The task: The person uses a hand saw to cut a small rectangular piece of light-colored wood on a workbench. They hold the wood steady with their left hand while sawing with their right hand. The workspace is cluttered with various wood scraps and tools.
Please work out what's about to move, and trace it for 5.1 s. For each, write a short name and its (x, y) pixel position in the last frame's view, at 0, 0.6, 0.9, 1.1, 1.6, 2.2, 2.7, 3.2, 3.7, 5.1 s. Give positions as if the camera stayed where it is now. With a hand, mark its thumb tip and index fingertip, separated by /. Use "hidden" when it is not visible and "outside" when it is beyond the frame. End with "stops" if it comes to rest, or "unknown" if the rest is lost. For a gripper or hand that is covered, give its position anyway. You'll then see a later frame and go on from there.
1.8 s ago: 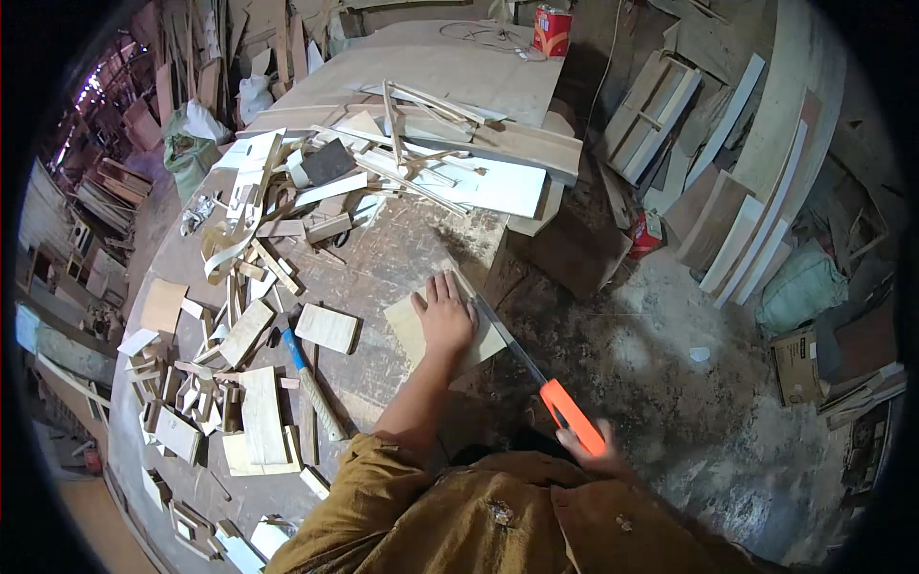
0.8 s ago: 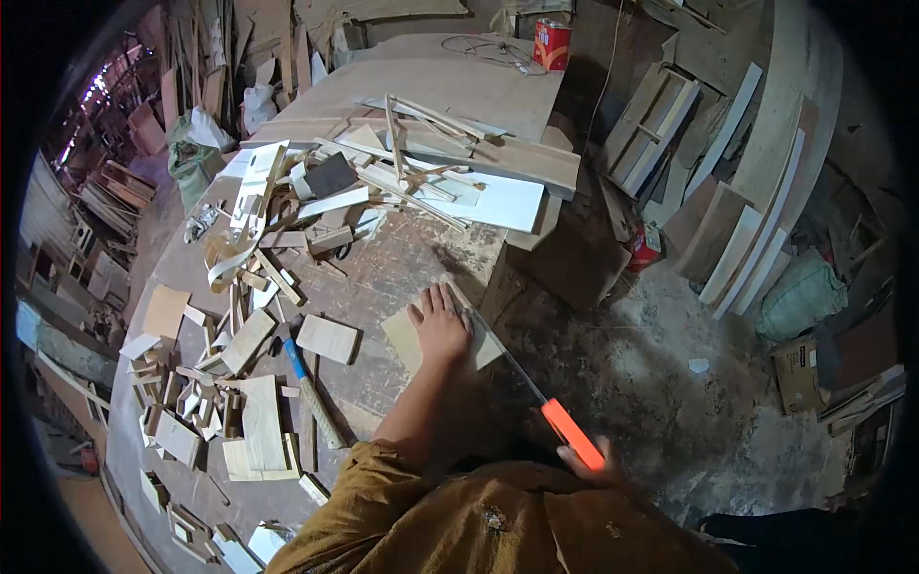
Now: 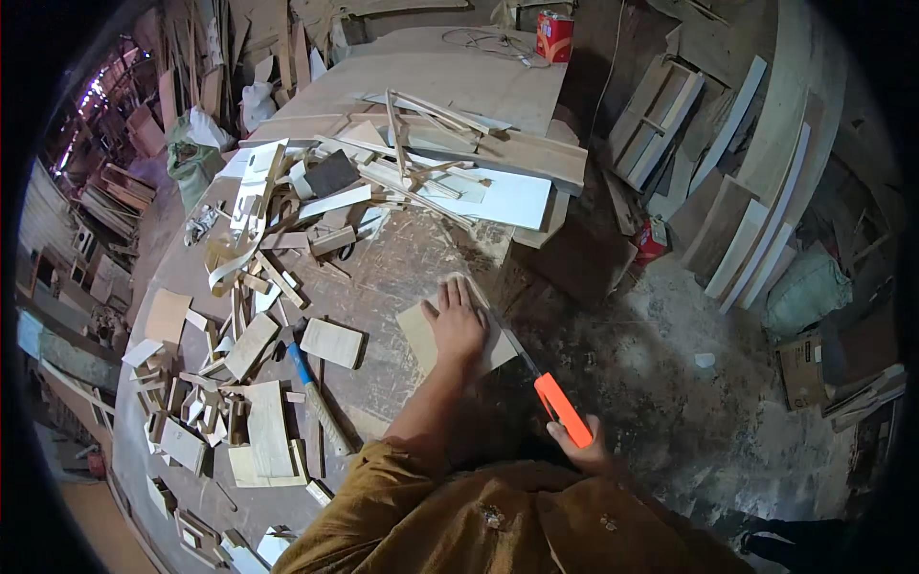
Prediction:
hand saw with orange handle: (530, 364) (581, 399) (568, 406) (562, 412) (552, 395) (557, 402) (551, 387) (553, 387) (546, 379) (521, 342)
right hand: (551, 426)/(564, 438) (609, 466)/(619, 472) (592, 467)/(603, 476) (587, 469)/(594, 478) (575, 453)/(578, 456) (577, 446)/(575, 446) (574, 443)/(580, 447) (574, 450)/(584, 454) (574, 443)/(582, 450) (550, 396)/(562, 403)

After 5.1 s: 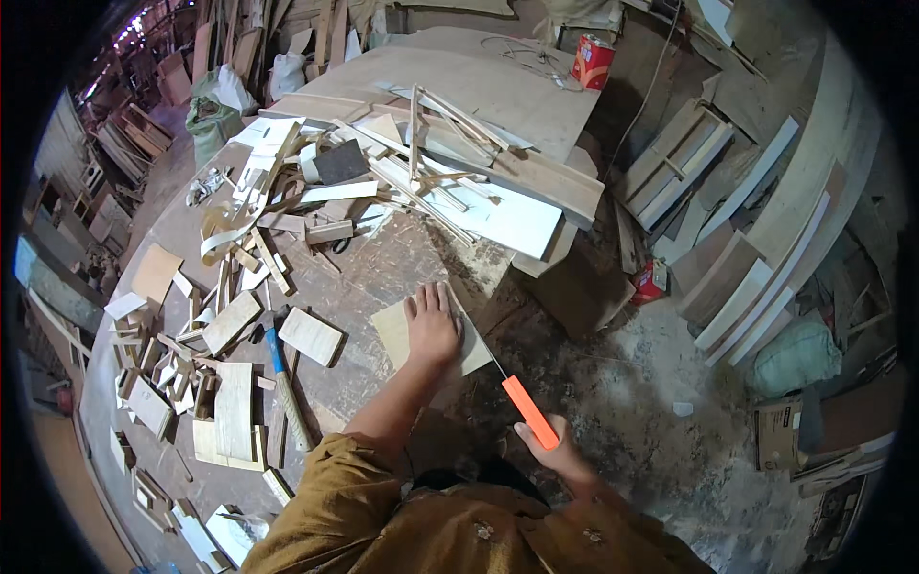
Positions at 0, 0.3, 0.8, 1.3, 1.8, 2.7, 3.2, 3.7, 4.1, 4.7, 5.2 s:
hand saw with orange handle: (503, 370) (533, 422) (530, 421) (530, 425) (491, 355) (498, 362) (507, 375) (509, 385) (521, 408) (509, 391) (534, 420)
right hand: (522, 430)/(532, 439) (548, 463)/(552, 469) (542, 477)/(549, 466) (547, 459)/(547, 466) (503, 411)/(513, 415) (512, 423)/(526, 431) (524, 438)/(533, 445) (525, 444)/(533, 449) (537, 470)/(546, 475) (524, 447)/(534, 457) (548, 469)/(555, 475)

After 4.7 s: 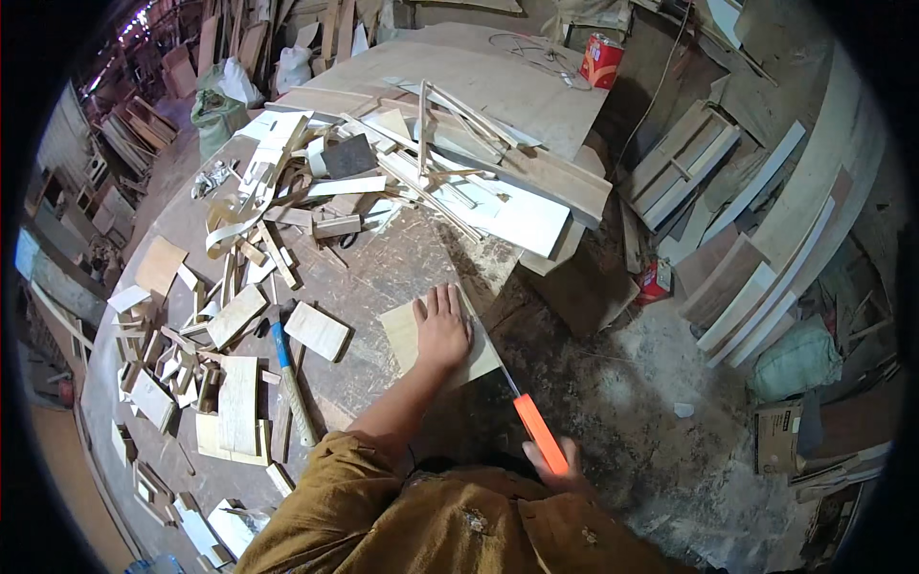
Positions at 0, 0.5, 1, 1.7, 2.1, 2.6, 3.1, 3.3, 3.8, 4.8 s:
hand saw with orange handle: (514, 387) (538, 418) (539, 427) (514, 406) (536, 412) (509, 361) (502, 341) (506, 366) (495, 335) (555, 447)
left hand: (467, 318)/(449, 286) (466, 317)/(446, 284) (465, 311)/(439, 282) (454, 300)/(446, 284) (449, 294)/(441, 279) (446, 294)/(441, 277) (445, 295)/(445, 279) (454, 302)/(455, 285) (450, 287)/(441, 276) (442, 279)/(439, 271)
right hand: (528, 444)/(538, 454) (551, 466)/(557, 472) (549, 471)/(555, 472) (530, 463)/(540, 470) (551, 465)/(556, 467) (524, 426)/(530, 432) (515, 400)/(524, 410) (515, 424)/(525, 435) (506, 403)/(517, 398) (567, 502)/(574, 505)

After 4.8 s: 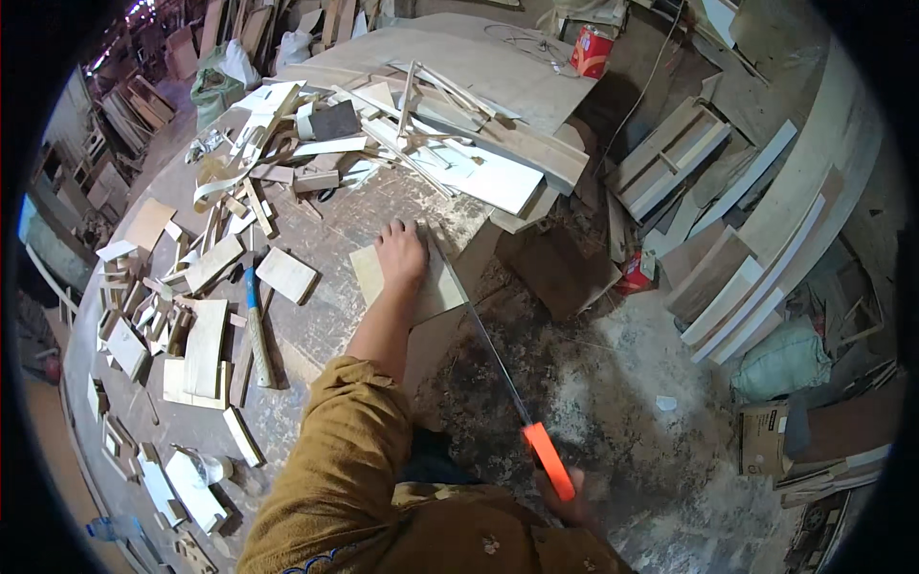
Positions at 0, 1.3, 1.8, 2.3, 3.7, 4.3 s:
hand saw with orange handle: (521, 409) (488, 345) (477, 320) (503, 364) (451, 259) (476, 319)
right hand: (533, 470)/(542, 476) (499, 408)/(510, 422) (489, 386)/(498, 387) (516, 423)/(520, 425) (463, 322)/(473, 334) (490, 390)/(500, 399)

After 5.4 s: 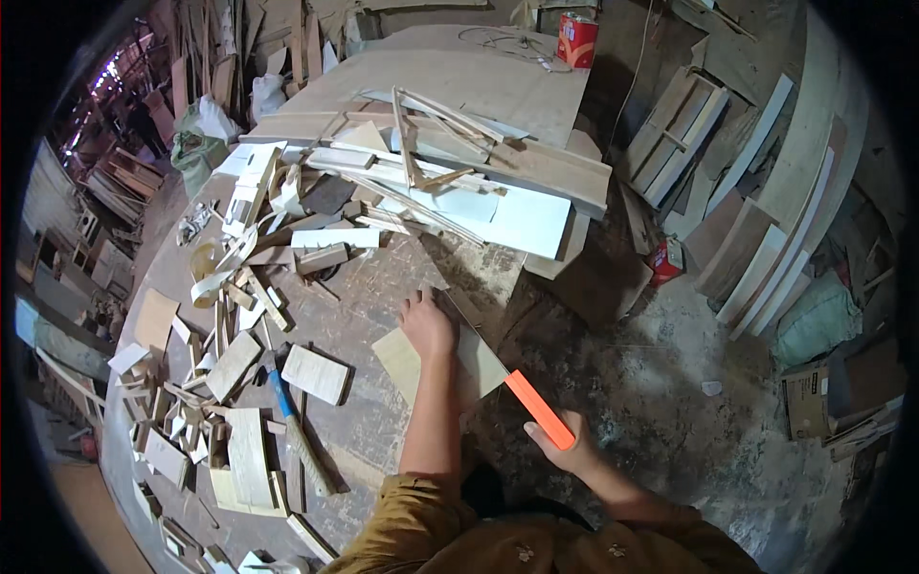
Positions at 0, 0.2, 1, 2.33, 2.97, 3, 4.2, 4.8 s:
hand saw with orange handle: (504, 367) (501, 384) (547, 444) (484, 353) (517, 395) (528, 409) (556, 449) (539, 427)
right hand: (525, 428)/(538, 432) (528, 448)/(536, 443) (578, 503)/(585, 501) (509, 413)/(523, 415) (545, 449)/(551, 443) (561, 467)/(566, 459) (580, 509)/(584, 500) (560, 486)/(568, 485)

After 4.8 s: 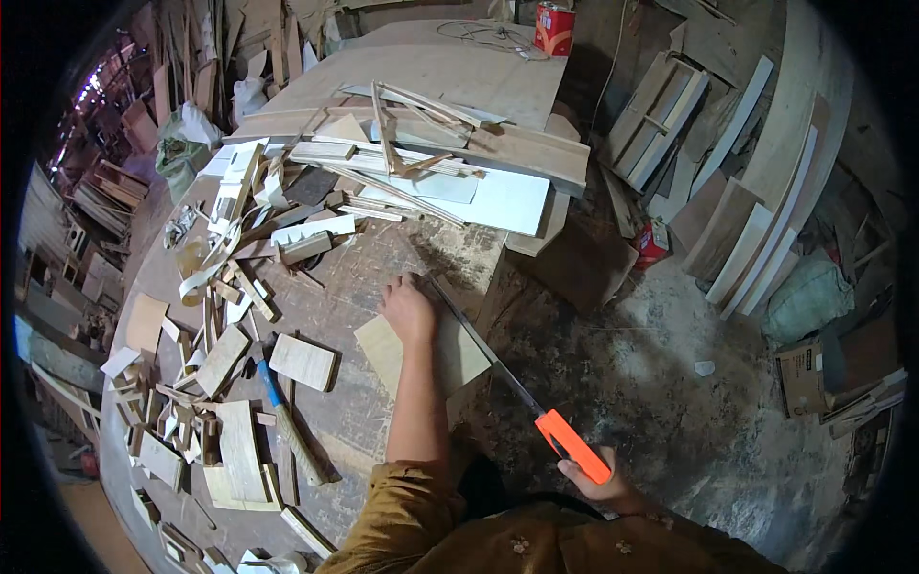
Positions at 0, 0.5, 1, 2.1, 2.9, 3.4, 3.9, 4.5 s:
hand saw with orange handle: (531, 403) (522, 393) (504, 380) (502, 344) (499, 339) (498, 353) (556, 394) (536, 397)
right hand: (555, 462)/(563, 462) (549, 459)/(557, 453) (537, 448)/(546, 447) (544, 397)/(558, 408) (548, 401)/(552, 406) (531, 412)/(541, 415) (592, 458)/(596, 460) (564, 456)/(571, 453)

